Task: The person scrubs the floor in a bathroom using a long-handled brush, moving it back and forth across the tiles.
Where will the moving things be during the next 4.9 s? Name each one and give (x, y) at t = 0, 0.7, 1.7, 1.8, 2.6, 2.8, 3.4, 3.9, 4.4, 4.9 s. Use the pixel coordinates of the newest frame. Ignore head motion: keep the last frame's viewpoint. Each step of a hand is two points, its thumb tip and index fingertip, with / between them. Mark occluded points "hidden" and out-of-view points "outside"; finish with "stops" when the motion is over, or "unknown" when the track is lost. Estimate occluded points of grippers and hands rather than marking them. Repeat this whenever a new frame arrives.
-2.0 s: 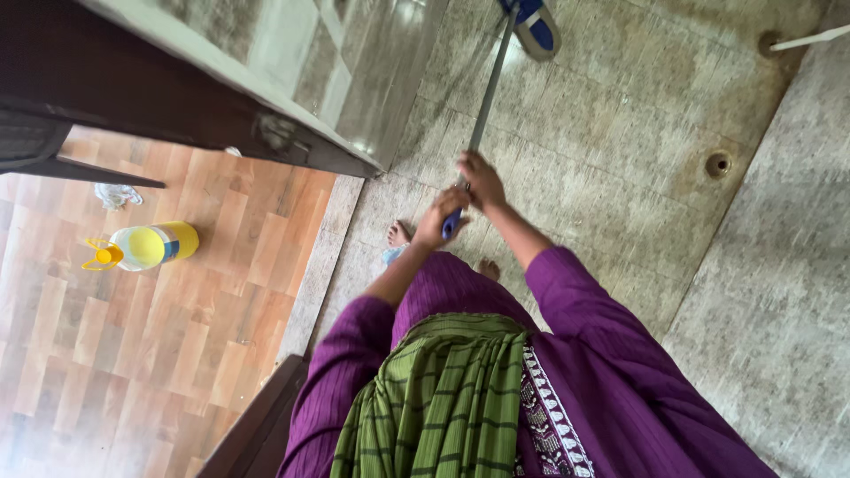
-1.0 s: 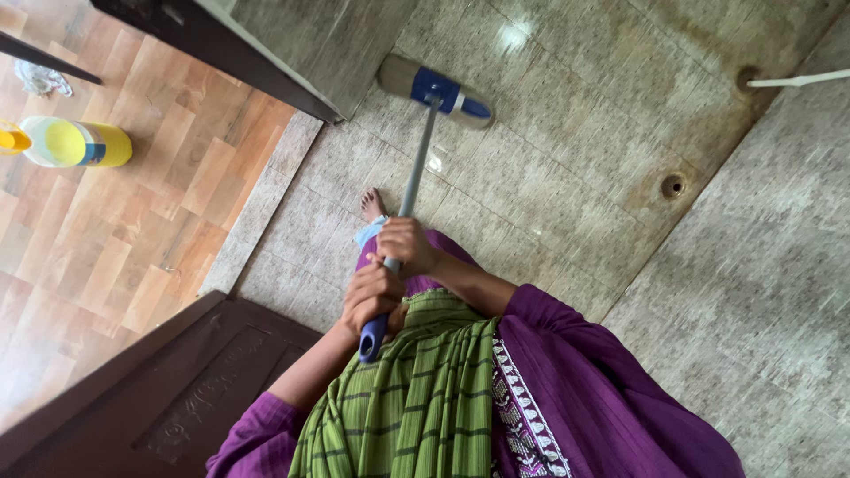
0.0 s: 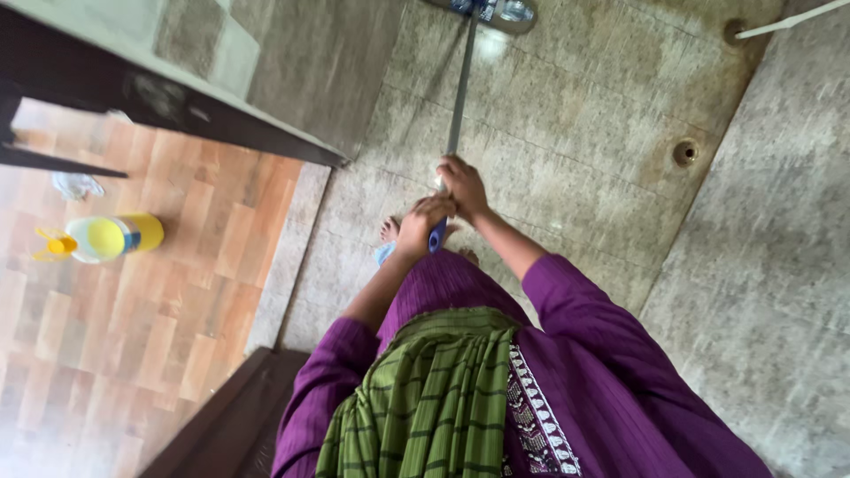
long-handled floor brush with blue head: (461, 96) (433, 248) (468, 106) (462, 129) (434, 282) (439, 248) (491, 98) (481, 179) (506, 184) (538, 86)
left hand: (459, 228)/(452, 212) (453, 392)/(437, 389) (474, 244)/(462, 236) (471, 277)/(453, 268) (433, 420)/(421, 411) (421, 378)/(412, 376) (476, 221)/(476, 200) (500, 299)/(490, 282) (521, 272)/(513, 270) (518, 171)/(510, 170)
right hand: (437, 188)/(441, 173) (400, 320)/(424, 318) (442, 189)/(447, 190) (439, 227)/(446, 224) (390, 328)/(405, 327) (387, 308)/(405, 306) (452, 182)/(465, 170) (466, 253)/(470, 238) (468, 317)/(483, 315) (483, 179)/(490, 186)

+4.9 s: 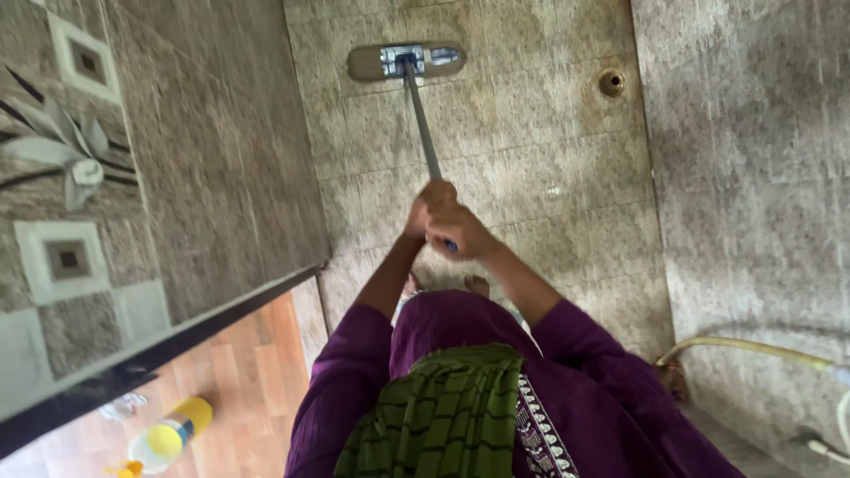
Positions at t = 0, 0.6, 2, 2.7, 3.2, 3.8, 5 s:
long-handled floor brush with blue head: (424, 129) (428, 144) (451, 95) (519, 277) (498, 290) (438, 114) (500, 301)
left hand: (457, 202)/(450, 204) (457, 231)/(458, 227) (465, 164)/(466, 152) (614, 401)/(614, 389) (593, 421)/(575, 411) (470, 198)/(466, 190) (559, 392)/(549, 383)
right hand: (429, 237)/(437, 239) (441, 266)/(449, 271) (456, 188)/(453, 188) (628, 434)/(644, 447) outside (465, 207)/(462, 212) (561, 469)/(568, 458)

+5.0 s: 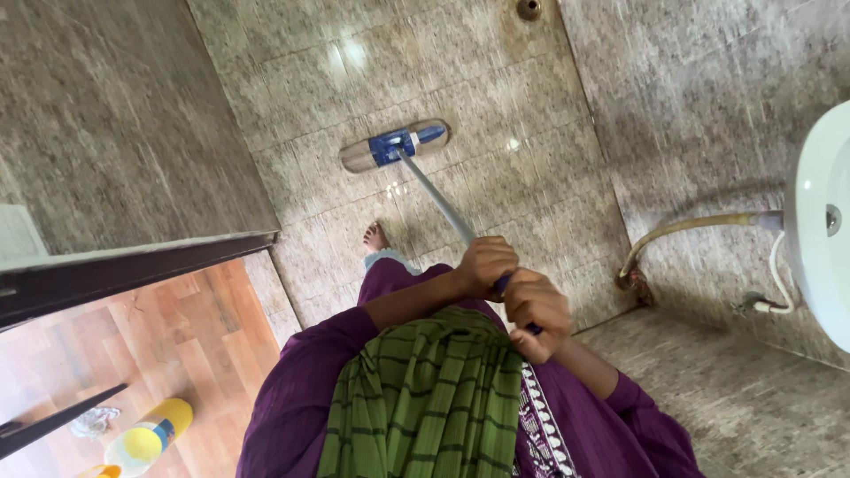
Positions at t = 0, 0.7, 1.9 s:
long-handled floor brush with blue head: (437, 199) (373, 60) (417, 134)
left hand: (520, 281)/(510, 274) (421, 149)/(414, 148) (480, 237)/(470, 228)
right hand: (513, 332)/(523, 325) (401, 161)/(404, 164) (472, 243)/(474, 247)

